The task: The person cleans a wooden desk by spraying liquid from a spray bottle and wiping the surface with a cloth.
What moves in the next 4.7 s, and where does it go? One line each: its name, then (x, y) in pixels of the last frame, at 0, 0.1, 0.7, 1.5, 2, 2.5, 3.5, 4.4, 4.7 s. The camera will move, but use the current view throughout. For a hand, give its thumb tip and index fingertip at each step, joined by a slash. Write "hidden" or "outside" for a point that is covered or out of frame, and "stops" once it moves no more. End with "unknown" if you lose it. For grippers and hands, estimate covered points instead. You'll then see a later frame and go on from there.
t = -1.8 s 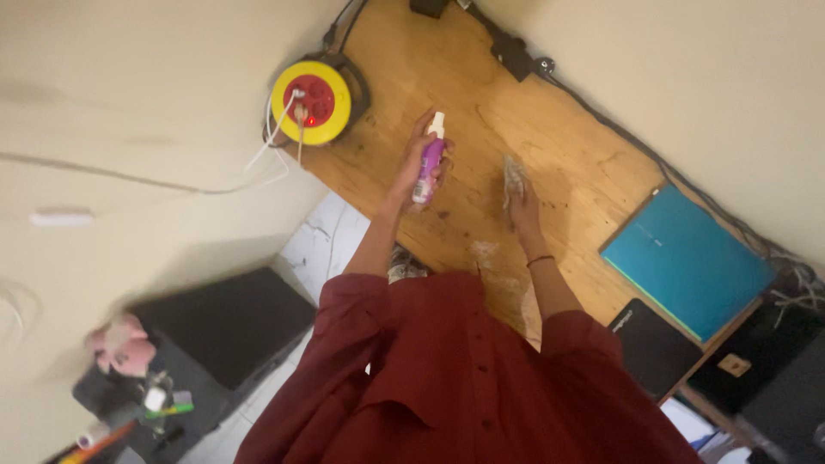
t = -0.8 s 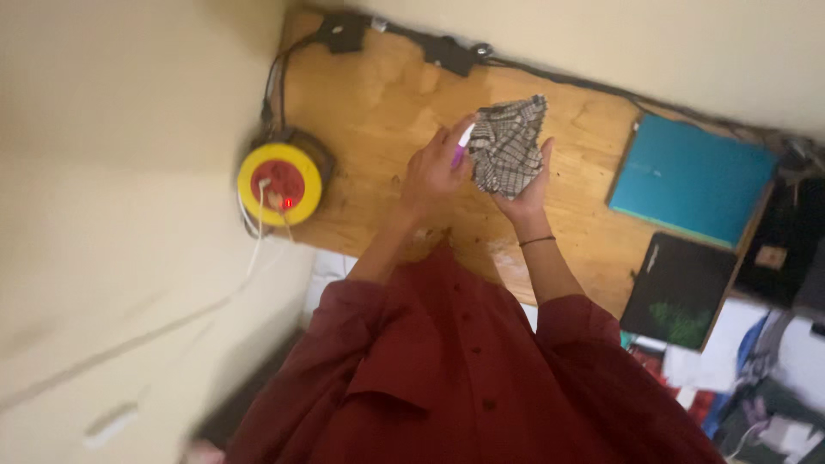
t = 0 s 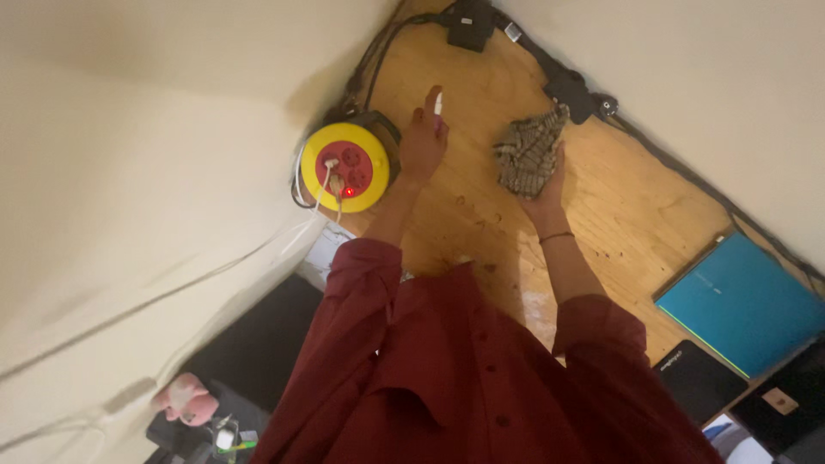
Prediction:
purple spray bottle with white nozzle: (437, 116) (431, 104) (423, 93) (368, 81) (376, 81) (422, 129) (515, 270) (521, 277) (529, 285)
checkered cloth: (530, 153) (524, 142) (514, 119) (415, 74) (444, 105) (481, 156) (597, 313) (619, 357) (579, 353)
left hand: (442, 124)/(434, 87) (433, 109)/(429, 75) (427, 103)/(421, 61) (382, 75)/(353, 42) (388, 80)/(374, 41) (433, 131)/(419, 91) (512, 285)/(533, 252) (520, 287)/(542, 262) (527, 297)/(554, 275)
right hand: (564, 142)/(530, 129) (557, 133)/(529, 120) (545, 107)/(516, 98) (404, 105)/(399, 78) (442, 138)/(433, 110) (467, 178)/(467, 152) (575, 327)/(587, 308) (597, 359)/(618, 348) (559, 358)/(577, 346)

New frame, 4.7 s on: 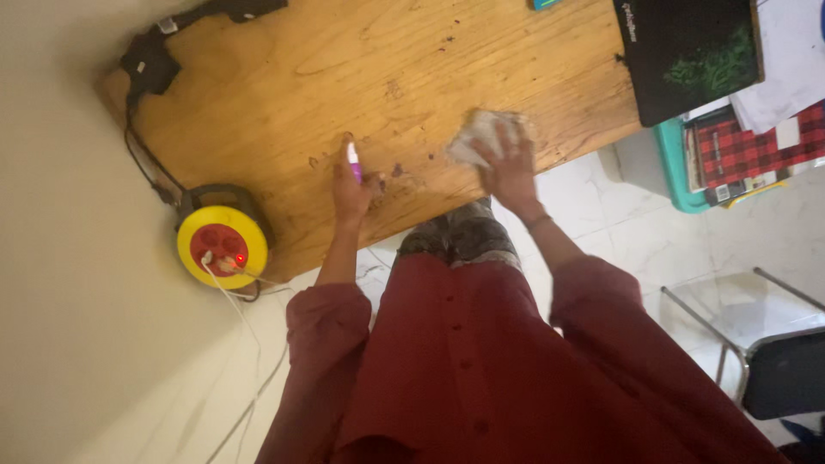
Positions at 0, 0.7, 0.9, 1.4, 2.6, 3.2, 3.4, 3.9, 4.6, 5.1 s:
purple spray bottle with white nozzle: (355, 165) (387, 138) (392, 130) (427, 133) (724, 153) (720, 142) (718, 147) (713, 154) (600, 115) (593, 153)
checkered cloth: (487, 139) (520, 110) (472, 140) (558, 162) (588, 191) (585, 183) (586, 185) (591, 186) (600, 180) (598, 175)
left hand: (375, 169)/(348, 137) (399, 133)/(389, 108) (401, 129)/(390, 105) (419, 125)/(413, 98) (677, 145)/(704, 138) (669, 145)/(693, 138) (663, 148)/(689, 142) (668, 149)/(678, 126) (572, 117)/(570, 80) (596, 153)/(599, 134)
right hand: (481, 163)/(477, 138) (494, 127)/(506, 104) (453, 166)/(457, 142) (552, 166)/(579, 163) (591, 197)/(587, 184) (584, 192)/(585, 178) (585, 192)/(589, 180) (591, 195)/(593, 181) (602, 188)/(601, 177) (591, 187)/(600, 175)

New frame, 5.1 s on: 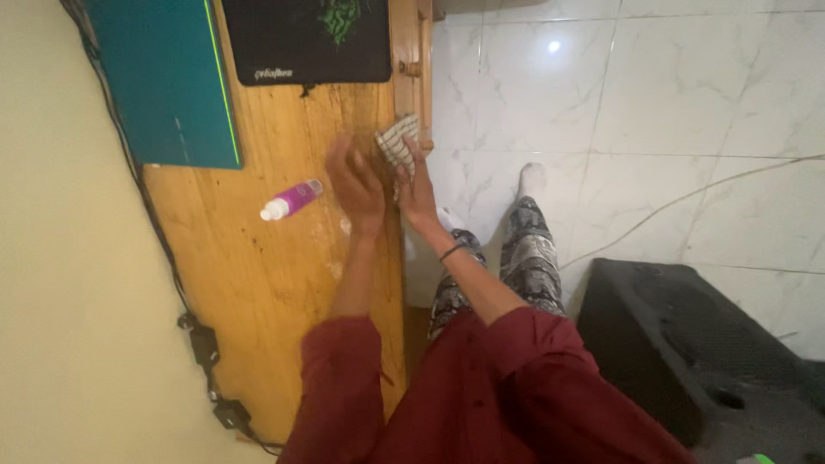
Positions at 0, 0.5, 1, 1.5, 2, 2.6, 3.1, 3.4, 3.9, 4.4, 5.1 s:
checkered cloth: (400, 146) (408, 154) (414, 160) (412, 106) (419, 130) (412, 141) (415, 43) (428, 15) outside (432, 127) (425, 69)
left hand: (358, 155)/(345, 137) (367, 113)/(360, 89) (365, 109)/(355, 85) (372, 111)/(361, 87) (383, 107)/(363, 91) (373, 107)/(361, 81) (375, 104)/(364, 76) (378, 97)/(368, 69) (384, 85)/(374, 54) (387, 78)/(374, 45) (376, 76)/(372, 44)
right hand: (400, 166)/(407, 137) (410, 33)/(405, 34) (414, 180)/(423, 164) (413, 122)/(411, 111) (421, 139)/(422, 134) (412, 158)/(414, 148) (403, 71)/(411, 48) (427, 15)/(420, 23) outside (440, 100)/(433, 98) (422, 92)/(433, 83)

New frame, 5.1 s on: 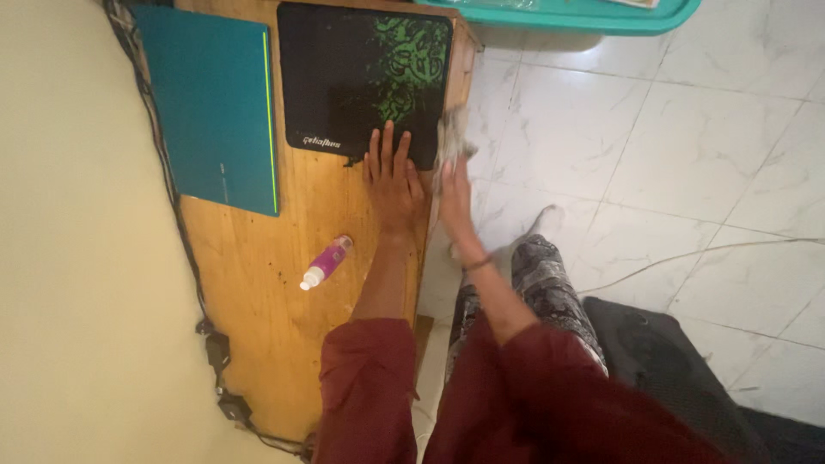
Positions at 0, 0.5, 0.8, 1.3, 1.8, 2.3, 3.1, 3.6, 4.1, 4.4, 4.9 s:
purple spray bottle with white nozzle: (327, 262) (327, 262) (327, 262) (327, 262) (327, 262) (327, 262) (327, 262) (422, 219) (422, 177) (414, 140) (450, 161)
checkered cloth: (452, 139) (464, 93) (440, 223) (435, 226) (440, 240) (500, 286) (629, 206) (563, 112) outside outside outside
left hand: (407, 159)/(405, 130) (413, 166)/(413, 136) (409, 163)/(408, 135) (409, 192)/(403, 162) (423, 204)/(426, 169) (458, 233)/(452, 202) (465, 269)/(421, 258) (435, 200)/(379, 196) (419, 146)/(366, 164) (432, 100)/(358, 133) (446, 111)/(394, 153)
right hand: (448, 164)/(459, 149) (460, 113)/(468, 101) (440, 233)/(446, 213) (437, 245)/(436, 224) (441, 247)/(435, 247) (519, 280)/(503, 276) (711, 173)/(635, 160) (609, 32)/(534, 68) outside outside outside

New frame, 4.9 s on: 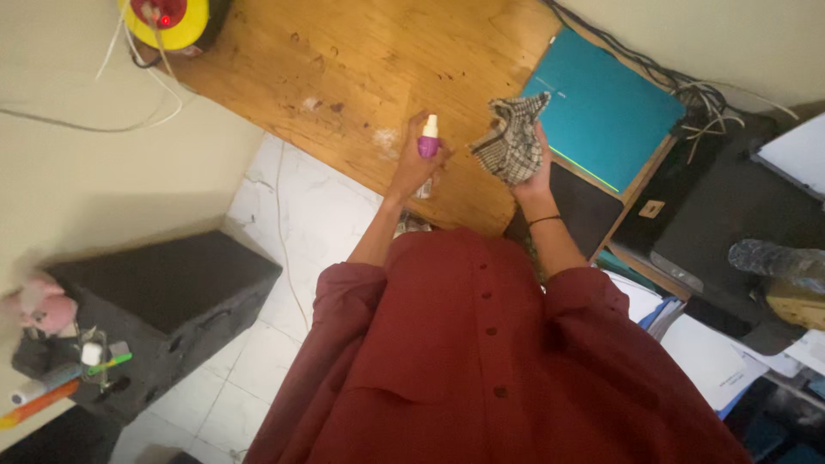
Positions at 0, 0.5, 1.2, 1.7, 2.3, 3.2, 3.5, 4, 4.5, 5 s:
purple spray bottle with white nozzle: (427, 151) (430, 105) (369, 42) (374, 34) (460, 105) (347, 108) (345, 103) (336, 100) stops
checkered cloth: (512, 139) (484, 111) (444, 82) (439, 89) (507, 118) (541, 164) (530, 130) (474, 116) (475, 120) (456, 146)
left hand: (449, 152)/(428, 114) (460, 119)/(456, 80) (415, 76)/(424, 48) (415, 77)/(428, 43) (479, 114)/(483, 89) (362, 107)/(338, 91) (364, 112)/(340, 99) (394, 109)/(385, 82) (393, 83)/(391, 55) (416, 112)/(424, 85)
right hand: (539, 122)/(516, 112) (504, 102)/(478, 95) (467, 77)/(444, 67) (483, 80)/(444, 60) (554, 105)/(511, 88) (588, 141)/(537, 136) (530, 138)/(548, 115) (458, 145)/(464, 108) (459, 136)/(466, 105) (435, 159)/(447, 139)

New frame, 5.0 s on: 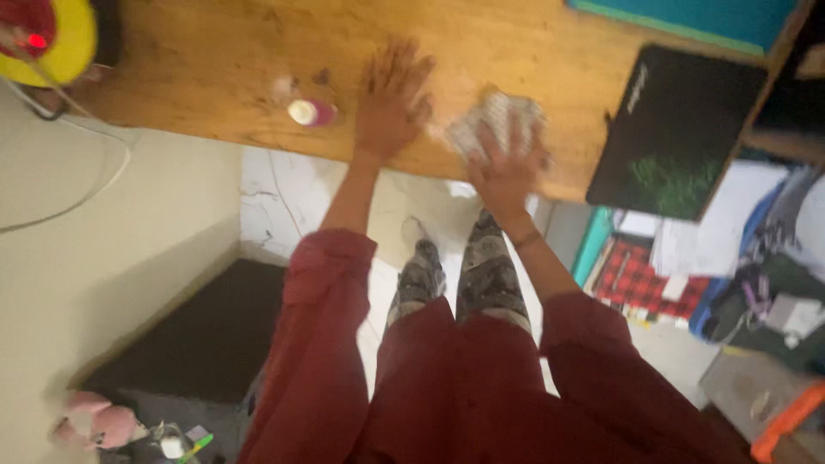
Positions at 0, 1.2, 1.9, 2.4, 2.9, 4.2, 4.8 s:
checkered cloth: (496, 126) (493, 84) (568, 107) (526, 55) (518, 87) outside outside
left hand: (428, 99)/(428, 57) (404, 87)/(390, 53) (410, 91)/(394, 48) (413, 76)/(400, 36) (413, 76)/(401, 34) (418, 65)/(403, 18) (419, 67)/(406, 20)
right hand: (473, 151)/(482, 121) (476, 99)/(485, 68) (544, 128)/(560, 99) (496, 80)/(511, 46) (497, 128)/(500, 96) (499, 34)/outside outside

